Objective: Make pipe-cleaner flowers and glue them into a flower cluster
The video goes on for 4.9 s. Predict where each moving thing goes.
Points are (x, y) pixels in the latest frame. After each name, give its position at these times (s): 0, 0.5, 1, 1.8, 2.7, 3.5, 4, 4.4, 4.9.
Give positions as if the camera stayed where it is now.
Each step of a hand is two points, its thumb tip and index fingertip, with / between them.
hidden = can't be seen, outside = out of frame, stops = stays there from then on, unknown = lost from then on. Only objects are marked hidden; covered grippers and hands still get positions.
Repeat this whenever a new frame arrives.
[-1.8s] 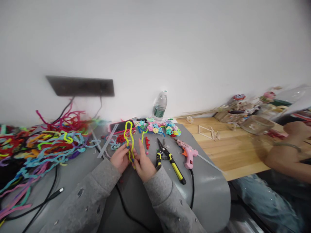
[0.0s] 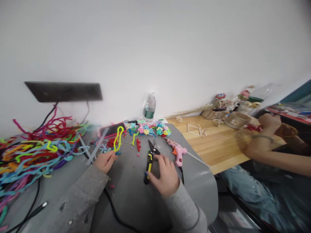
yellow pipe cleaner: (118, 140) (123, 142) (125, 145) (130, 151) (120, 139) (129, 148) (134, 146) (130, 148) (137, 148)
black and yellow pliers: (153, 157) (154, 158) (155, 160) (144, 169) (161, 153) (153, 148) stops
left hand: (116, 154)/(114, 162) (119, 156)/(116, 164) (120, 158)/(116, 166) (123, 161)/(123, 165) (117, 153)/(118, 154) (125, 158)/(127, 153) (119, 153)/(121, 143) (121, 157)/(124, 159) (101, 150)/(100, 146)
right hand: (149, 171)/(153, 157) (147, 174)/(152, 154) (156, 177)/(157, 154) (146, 176)/(136, 162) (155, 154)/(158, 141) (128, 151)/(127, 151) (137, 139)/(134, 145) (132, 143)/(131, 146) (139, 139)/(135, 144)

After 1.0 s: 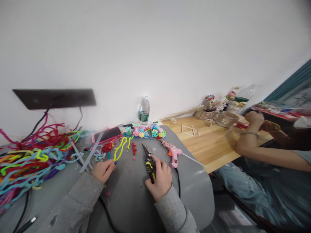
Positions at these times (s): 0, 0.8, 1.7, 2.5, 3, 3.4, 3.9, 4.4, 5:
yellow pipe cleaner: (120, 150) (126, 155) (115, 144) (124, 153) (129, 150) (125, 153) (132, 152) (131, 152) (133, 149)
translucent glue stick: (92, 152) (92, 152) (92, 152) (92, 152) (92, 152) (92, 152) (94, 147) (94, 151) (90, 146)
translucent glue stick: (92, 153) (92, 153) (92, 153) (92, 153) (92, 153) (92, 153) (95, 148) (93, 149) (89, 145)
black and yellow pliers: (150, 163) (137, 173) (155, 156) (145, 151) stops
left hand: (116, 163)/(112, 172) (118, 167)/(119, 170) (112, 158)/(113, 159) (120, 163)/(122, 158) (114, 158)/(115, 148) (116, 162)/(119, 164) (95, 156)/(95, 152) (89, 161)/(89, 162) (90, 156)/(93, 150)
right hand: (152, 180)/(152, 157) (141, 180)/(130, 167) (150, 157)/(152, 144) (123, 156)/(122, 156) (132, 142)/(129, 149) (127, 147)/(126, 151) (133, 142)/(130, 148) (130, 144)/(129, 145) (132, 148)/(134, 138)

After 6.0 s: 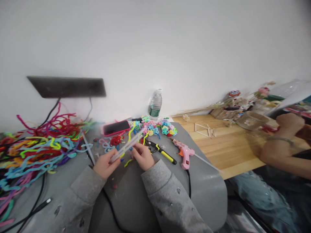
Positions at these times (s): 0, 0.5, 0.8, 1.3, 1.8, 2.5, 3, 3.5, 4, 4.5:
yellow pipe cleaner: (131, 159) (140, 143) (138, 144) (140, 144) (141, 142) (145, 141) (144, 146) (131, 163) (129, 159) (135, 152)
yellow pipe cleaner piece: (129, 139) (132, 151) (132, 156) (130, 155) (131, 157) (139, 144) stops
translucent glue stick: (127, 146) (123, 140) (122, 141) (127, 145) (130, 149) (124, 144) (135, 166) (139, 173) (142, 172) (124, 142)
translucent glue stick: (126, 144) (122, 139) (120, 140) (126, 143) (129, 148) (123, 143) (135, 164) (138, 171) (142, 170) (124, 141)
left hand: (120, 159)/(116, 162) (120, 153)/(124, 151) (121, 155)/(125, 148) (122, 157)/(127, 147) (126, 162)/(131, 154) (121, 154)/(125, 150) (124, 174)/(126, 181) (129, 177)/(129, 188) (132, 176)/(128, 185) (120, 152)/(118, 160)
right hand: (130, 148)/(128, 149) (138, 142)/(137, 143) (137, 144)/(135, 146) (140, 142)/(135, 145) (138, 143)/(134, 147) (146, 139)/(142, 146) (141, 145)/(137, 140) (129, 163)/(121, 160) (126, 163)/(126, 159) (129, 154)/(132, 155)

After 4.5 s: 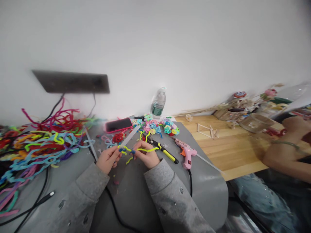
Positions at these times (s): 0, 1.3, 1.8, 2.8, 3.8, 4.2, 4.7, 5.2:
yellow pipe cleaner: (138, 150) (136, 150) (130, 154) (125, 156) (129, 175) (126, 155) (130, 161) (142, 150)
translucent glue stick: (127, 140) (126, 159) (125, 161) (126, 143) (142, 177) (132, 148) (138, 157) (132, 155)
translucent glue stick: (126, 138) (125, 158) (125, 159) (126, 142) (142, 176) (132, 147) (138, 156) (131, 154)
left hand: (122, 149)/(120, 157) (129, 163)/(131, 165) (128, 162)/(128, 166) (120, 153)/(124, 159) (125, 181)/(124, 187) (125, 157)/(126, 160) (130, 167)/(123, 169) (121, 160)/(122, 161)
right hand: (132, 152)/(134, 153) (132, 156)/(132, 156) (127, 160)/(127, 161) (128, 161)/(134, 162) (133, 167)/(135, 165) (130, 158)/(133, 158) (127, 166)/(128, 161) (139, 152)/(139, 149)

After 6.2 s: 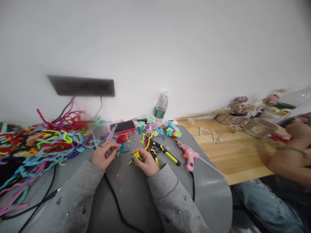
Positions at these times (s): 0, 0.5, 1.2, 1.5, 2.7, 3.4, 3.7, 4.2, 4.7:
yellow pipe cleaner: (136, 156) (136, 157) (134, 158) (134, 157) (134, 158) (128, 149) (134, 148) (143, 150) (147, 145)
left hand: (117, 150)/(120, 148) (131, 166)/(127, 166) (130, 164)/(129, 167) (130, 165)/(129, 168) (130, 163)/(128, 169) (113, 147)/(112, 153) (116, 147)/(114, 153) (124, 157)/(125, 158) (107, 152)/(106, 152)
right hand: (132, 160)/(132, 155) (131, 161)/(129, 158) (130, 160)/(128, 158) (130, 160)/(128, 158) (131, 161)/(128, 157) (142, 150)/(141, 148) (153, 146)/(152, 143) (140, 151)/(137, 157) (142, 149)/(139, 153)

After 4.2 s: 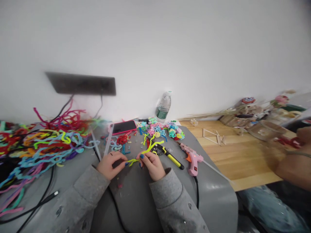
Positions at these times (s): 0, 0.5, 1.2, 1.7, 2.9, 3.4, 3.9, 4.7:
yellow pipe cleaner: (144, 153) (149, 148) (157, 151) (150, 152) (142, 157) (143, 162) (143, 159) (135, 183)
translucent glue stick: (108, 140) (110, 140) (124, 139) (144, 173) (145, 174) (138, 152) (132, 161) (139, 217)
left hand: (124, 160)/(125, 161) (107, 154)/(105, 153) (115, 151)/(118, 144) (129, 171)/(130, 173) (133, 174)/(130, 178) (126, 160)/(126, 162) (128, 163)/(127, 165) (121, 202)/(117, 212)
right hand: (142, 154)/(138, 160) (143, 152)/(141, 156) (146, 151)/(145, 150) (146, 153)/(146, 151) (137, 164)/(137, 162) (133, 165)/(135, 165) (136, 162)/(133, 164) (140, 179)/(140, 175)

